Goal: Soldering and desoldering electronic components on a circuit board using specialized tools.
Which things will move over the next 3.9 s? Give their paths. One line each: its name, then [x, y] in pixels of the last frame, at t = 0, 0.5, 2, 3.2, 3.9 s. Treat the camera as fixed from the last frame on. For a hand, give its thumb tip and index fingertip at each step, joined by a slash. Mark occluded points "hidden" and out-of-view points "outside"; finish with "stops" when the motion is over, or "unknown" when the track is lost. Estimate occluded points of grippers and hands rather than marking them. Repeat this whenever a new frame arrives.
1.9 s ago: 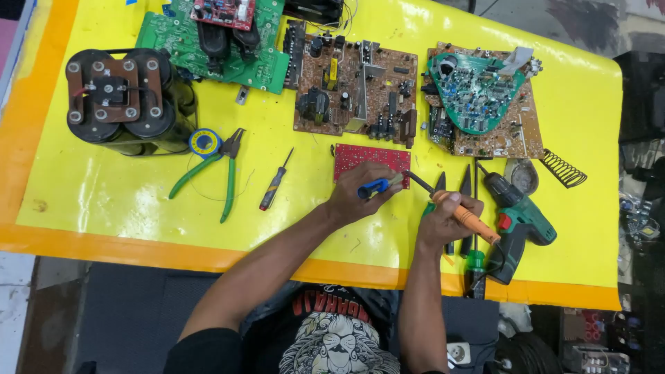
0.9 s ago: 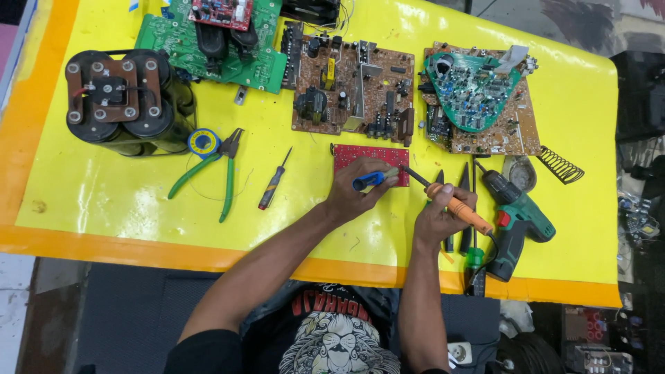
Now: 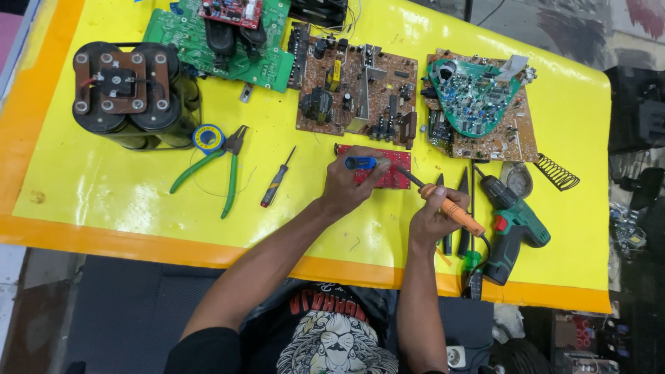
orange soldering iron: [447, 206] [440, 206] [430, 207] [426, 206] [425, 208]
blue desoldering pump: [367, 163] [360, 147] [345, 133] stops
left hand: [386, 164]/[382, 158] [378, 156]/[372, 149] [362, 148]/[358, 140] [356, 151]/[353, 142] [359, 146]/[355, 138]
right hand: [443, 188]/[440, 194] [436, 190]/[435, 196] [422, 191]/[424, 197] [418, 189]/[420, 198] [415, 190]/[418, 198]

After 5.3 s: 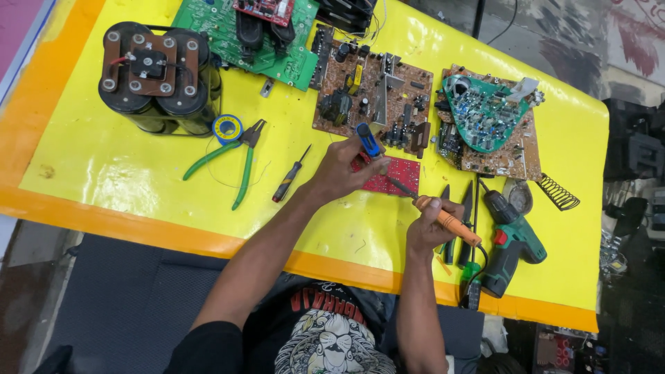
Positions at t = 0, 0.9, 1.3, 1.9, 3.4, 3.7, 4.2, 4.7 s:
orange soldering iron: [441, 216] [442, 221] [442, 224] [438, 224] [434, 213] [431, 211] [435, 213] [427, 218]
blue desoldering pump: [371, 148] [372, 151] [373, 156] [369, 156] [369, 155] [369, 154] [366, 147] [358, 142]
right hand: [436, 200]/[438, 206] [439, 204]/[438, 211] [438, 205]/[436, 215] [434, 203]/[430, 214] [428, 195]/[423, 202] [425, 194]/[423, 199] [426, 195]/[425, 199] [418, 200]/[414, 208]

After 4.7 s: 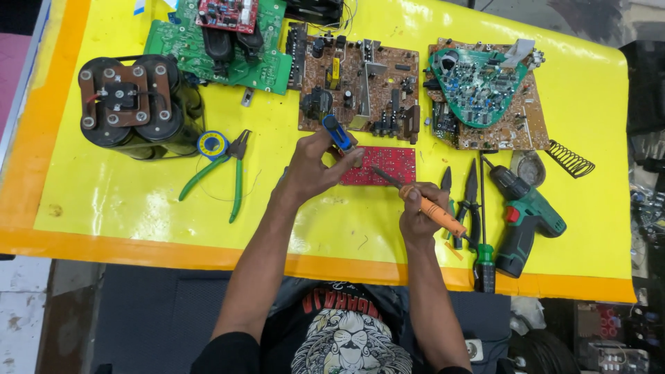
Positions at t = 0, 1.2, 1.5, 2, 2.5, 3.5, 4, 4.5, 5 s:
blue desoldering pump: [341, 139] [352, 147] [349, 144] [355, 148] [355, 151] [354, 150] [350, 145] [339, 137] [341, 137]
left hand: [360, 154]/[355, 144] [370, 163]/[367, 152] [367, 159]/[364, 148] [373, 161]/[367, 151] [376, 162]/[370, 151] [373, 159]/[368, 150] [371, 156]/[364, 147] [359, 155]/[354, 144] [358, 156]/[352, 145]
right hand: [414, 188]/[412, 196] [419, 185]/[414, 199] [417, 185]/[417, 193] [416, 188]/[422, 195] [425, 182]/[425, 190] [416, 178]/[418, 181] [407, 182]/[412, 187] [413, 186]/[416, 190] [405, 187]/[409, 190]

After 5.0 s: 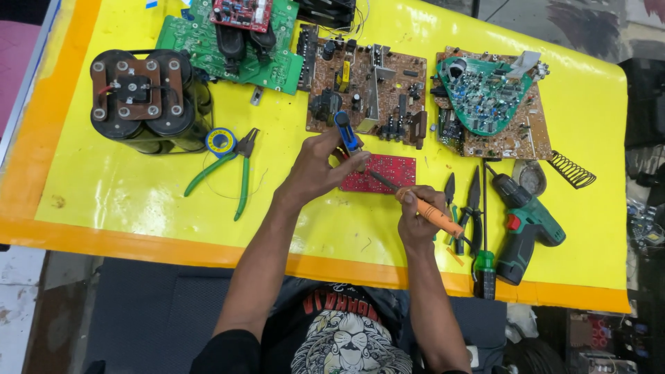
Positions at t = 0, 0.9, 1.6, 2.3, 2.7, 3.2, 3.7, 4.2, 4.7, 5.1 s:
orange soldering iron: [422, 207] [423, 204] [431, 206] [443, 208] [437, 206] [438, 204] [447, 208] stops
blue desoldering pump: [349, 138] [350, 142] [354, 143] [364, 151] [367, 154] [371, 155] [370, 157] [369, 155] stops
left hand: [365, 158]/[360, 147] [367, 164]/[363, 153] [370, 163]/[367, 152] [378, 168]/[377, 155] [383, 170]/[382, 157] [387, 171]/[384, 159] [388, 167]/[382, 157] [387, 168]/[380, 158] stops
right hand: [409, 191]/[413, 194] [412, 188]/[414, 192] [419, 189]/[420, 193] [434, 190]/[431, 197] [427, 188]/[426, 197] [429, 186]/[428, 192] [441, 190]/[440, 198] [439, 191]/[438, 198] [436, 189]/[437, 197] [438, 193]/[429, 204]

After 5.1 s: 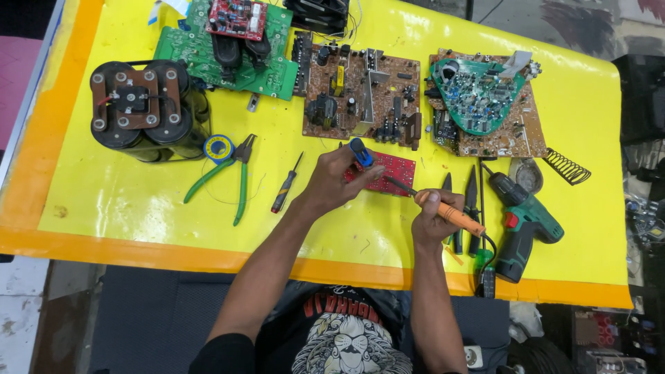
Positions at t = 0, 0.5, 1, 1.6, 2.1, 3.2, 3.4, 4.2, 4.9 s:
orange soldering iron: [443, 210] [433, 204] [430, 203] [429, 198] [442, 191] [442, 204] [438, 205] [449, 214] [447, 213]
right hand: [435, 193]/[427, 205] [422, 187]/[424, 192] [419, 188]/[422, 192] [417, 186]/[423, 186] [436, 179]/[432, 178] [434, 188]/[425, 204] [429, 188]/[428, 194] [441, 196]/[440, 202] [439, 197]/[436, 203]

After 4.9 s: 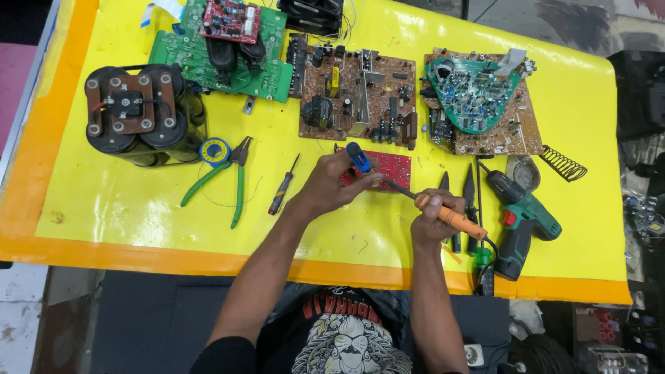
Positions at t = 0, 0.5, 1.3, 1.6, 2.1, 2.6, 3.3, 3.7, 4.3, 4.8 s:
orange soldering iron: [444, 213] [433, 210] [423, 210] [422, 207] [429, 204] [424, 195] [428, 205] [422, 205] [416, 198] [421, 203]
blue desoldering pump: [361, 162] [353, 156] [354, 156] [352, 154] [359, 156] [356, 155] [350, 152] [353, 152] [352, 154] [348, 148]
left hand: [376, 179]/[375, 168] [367, 174]/[366, 163] [371, 171]/[364, 160] [368, 169]/[361, 160] [374, 168]/[366, 160] [374, 165]/[366, 157] [368, 163]/[361, 156] [368, 165]/[359, 159] [368, 160]/[359, 155] [364, 157]/[355, 151]
right hand: [435, 196]/[432, 203] [425, 192]/[424, 201] [411, 192]/[411, 201] [412, 192]/[413, 200] [419, 188]/[420, 191] [414, 182]/[418, 183] [414, 188]/[417, 191] [410, 190]/[412, 195] [402, 186]/[406, 186] [407, 188]/[410, 190]

